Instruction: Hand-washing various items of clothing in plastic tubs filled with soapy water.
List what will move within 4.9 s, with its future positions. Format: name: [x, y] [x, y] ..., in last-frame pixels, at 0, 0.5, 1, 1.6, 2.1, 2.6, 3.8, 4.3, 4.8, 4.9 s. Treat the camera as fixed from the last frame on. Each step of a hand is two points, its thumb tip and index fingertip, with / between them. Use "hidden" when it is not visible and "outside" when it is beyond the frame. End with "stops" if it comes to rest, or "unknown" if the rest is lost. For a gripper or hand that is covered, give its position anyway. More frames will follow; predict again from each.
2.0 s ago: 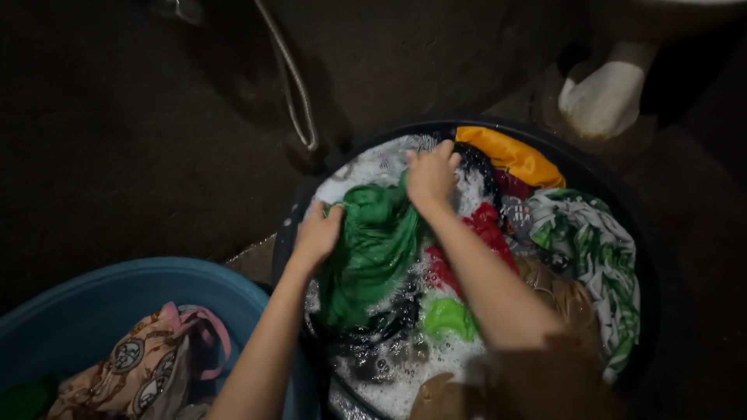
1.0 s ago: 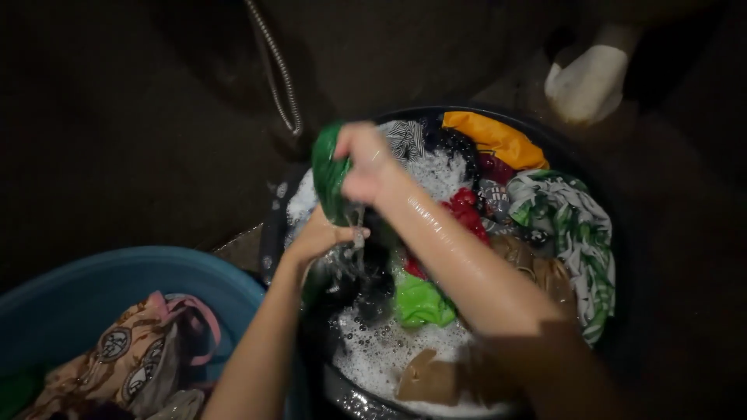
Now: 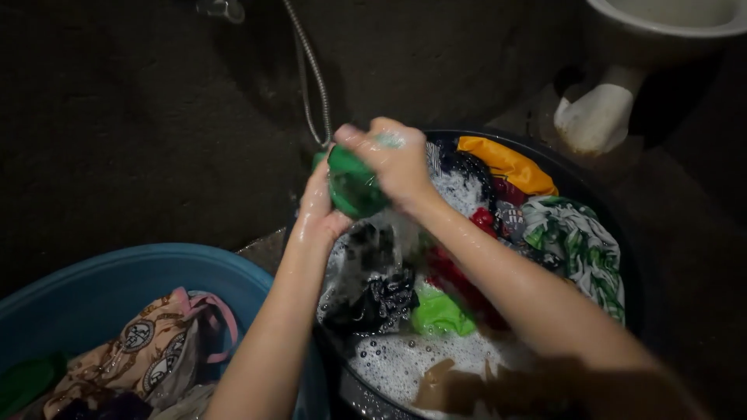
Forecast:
dark green garment: [353, 184] [382, 244] [314, 217] [81, 384] [108, 349] stops
black garment with lime trim: [376, 303] [376, 303] [376, 303] [376, 303] [359, 303] [348, 304] [365, 246] [371, 237] [358, 228] [360, 228]
left hand: [334, 144]/[359, 147] [400, 226]/[398, 229] [319, 179]/[328, 178] [130, 310]/[89, 300] [209, 285]/[195, 277] [338, 277]/[340, 274] [333, 251]/[333, 228] [358, 284]/[358, 271] [325, 206]/[332, 216] [332, 204]/[342, 213]
right hand: [357, 122]/[376, 148] [364, 311]/[368, 305] [317, 255]/[324, 245] [145, 312]/[139, 302] [236, 263]/[229, 256] [378, 277]/[366, 261] [366, 271]/[388, 271] [383, 225]/[389, 236] [366, 230]/[380, 230] [354, 256]/[366, 246]

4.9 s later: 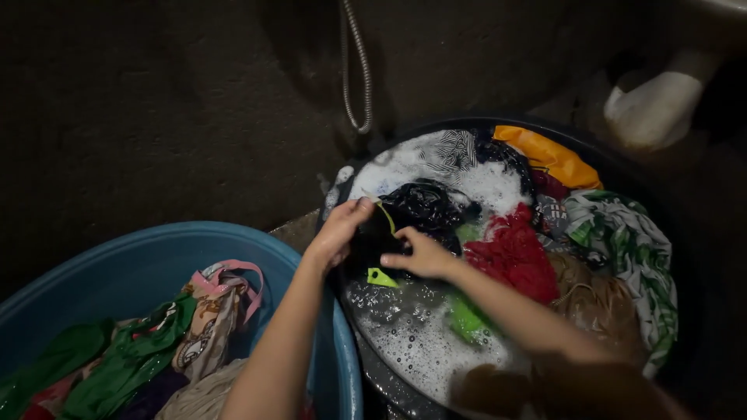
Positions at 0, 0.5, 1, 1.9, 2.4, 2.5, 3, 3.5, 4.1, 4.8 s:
black garment with lime trim: [403, 231] [423, 212] [427, 230] [395, 213] [388, 212] [399, 213] [425, 228] [399, 280] [379, 272] [436, 205]
left hand: [369, 201]/[377, 209] [397, 246]/[380, 230] [408, 245]/[414, 236] [382, 259]/[388, 247] [343, 165]/[373, 166] [363, 159]/[390, 163] [357, 197]/[384, 201] [389, 310]/[386, 299] [379, 264]/[375, 248] [386, 204]/[390, 190]
right hand: [387, 256]/[399, 245] [449, 128]/[428, 117] [418, 147]/[416, 133] [405, 137]/[386, 154] [418, 226]/[408, 237] [397, 230]/[379, 240] [440, 201]/[418, 207] [424, 316]/[414, 297] [387, 277]/[378, 255] [498, 134]/[520, 121]

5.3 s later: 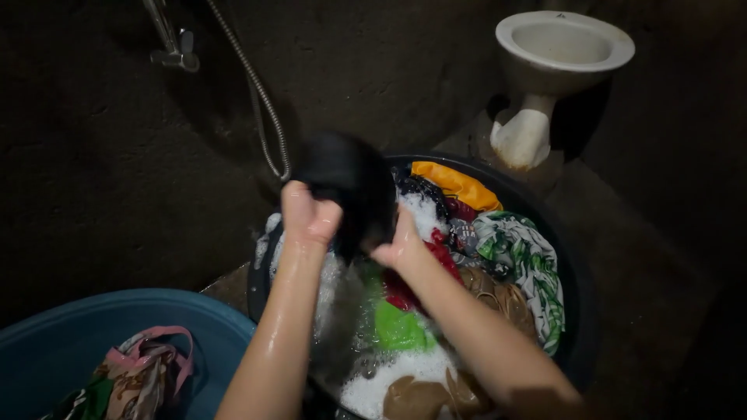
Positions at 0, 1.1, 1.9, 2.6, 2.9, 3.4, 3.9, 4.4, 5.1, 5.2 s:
black garment with lime trim: [348, 192] [350, 240] [310, 240] [167, 393] [180, 385] stops
multicolored floral garment: hidden hidden hidden hidden hidden [347, 261] [359, 295] [357, 241] [334, 247] [330, 244]
left hand: [315, 164]/[322, 153] [335, 189]/[343, 192] [278, 167]/[297, 175] [253, 344]/[222, 310] [258, 294]/[254, 290] [338, 235]/[347, 226] [339, 239]/[363, 250] [326, 246]/[324, 238] [354, 279]/[345, 265] [357, 249]/[347, 258]
right hand: [388, 196]/[368, 196] [322, 237]/[334, 220] [339, 227]/[330, 223] [258, 262]/[257, 266] [358, 274]/[358, 267] [327, 207]/[331, 204] [333, 241]/[340, 238] [399, 150]/[393, 160] [361, 261]/[365, 265] [363, 247]/[363, 252]

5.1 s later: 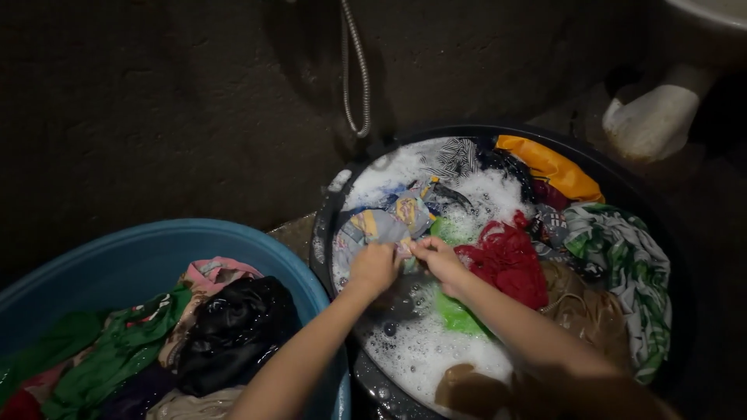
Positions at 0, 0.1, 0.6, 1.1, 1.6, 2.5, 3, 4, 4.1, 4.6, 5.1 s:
multicolored floral garment: [385, 228] [381, 224] [388, 240] [382, 238] [396, 210] [397, 234] [391, 274] [394, 201] [387, 227] [364, 265] [380, 242]
left hand: [400, 265]/[393, 249] [410, 235]/[398, 242] [379, 203]/[383, 210] [372, 142]/[373, 146] [407, 259]/[402, 259] [323, 173]/[342, 176] [368, 310]/[367, 295] [347, 179]/[356, 189] [338, 182]/[359, 199] [334, 170]/[351, 182] [346, 262]/[340, 255]
right hand: [411, 247]/[414, 253] [417, 234]/[415, 239] [404, 246]/[409, 249] [390, 256]/[383, 269] [422, 162]/[393, 149] [427, 204]/[402, 211] [418, 305]/[423, 302] [438, 98]/[431, 91] [422, 136]/[412, 142] [340, 222]/[339, 237] [372, 148]/[374, 131]

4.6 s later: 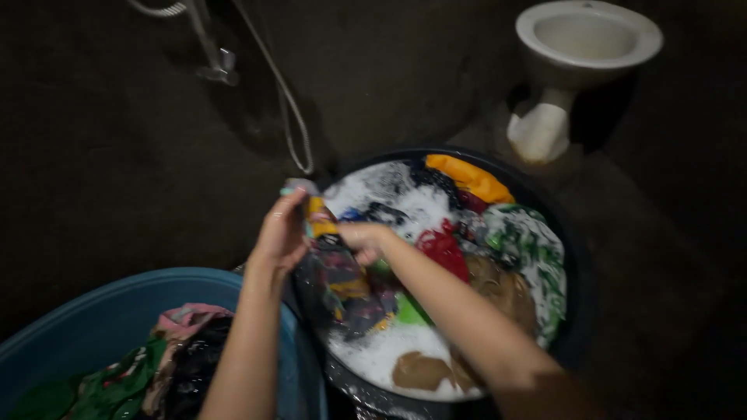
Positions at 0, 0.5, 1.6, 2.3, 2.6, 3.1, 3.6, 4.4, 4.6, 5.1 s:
multicolored floral garment: [338, 268] [349, 246] [345, 237] [350, 245] [353, 238] [359, 290] [343, 228] [342, 206] [348, 214] [354, 217]
left hand: [299, 191]/[316, 199] [325, 270]/[319, 265] [319, 266]/[316, 258] [334, 215]/[350, 219] [298, 224]/[290, 229] [359, 315]/[356, 296] [365, 289]/[358, 254] [292, 193]/[321, 181] [302, 192]/[343, 188] [322, 183]/[352, 187]
right hand: [312, 235]/[313, 248] [328, 168]/[327, 154] [373, 163]/[365, 166] [345, 235]/[338, 246] [390, 177]/[387, 187] [380, 315]/[380, 305] [340, 172]/[344, 167] [371, 176]/[344, 184] [371, 187]/[338, 192] [364, 177]/[360, 190]

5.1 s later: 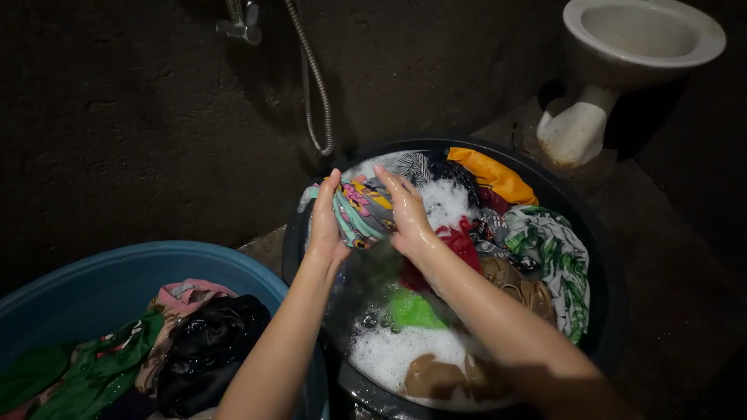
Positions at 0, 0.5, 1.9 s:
multicolored floral garment: [363, 211] [366, 255] [238, 327]
left hand: [335, 171]/[366, 178] [385, 220]/[396, 211] [364, 271]/[366, 244]
right hand: [381, 169]/[374, 182] [351, 278]/[350, 275] [380, 309]/[380, 302]

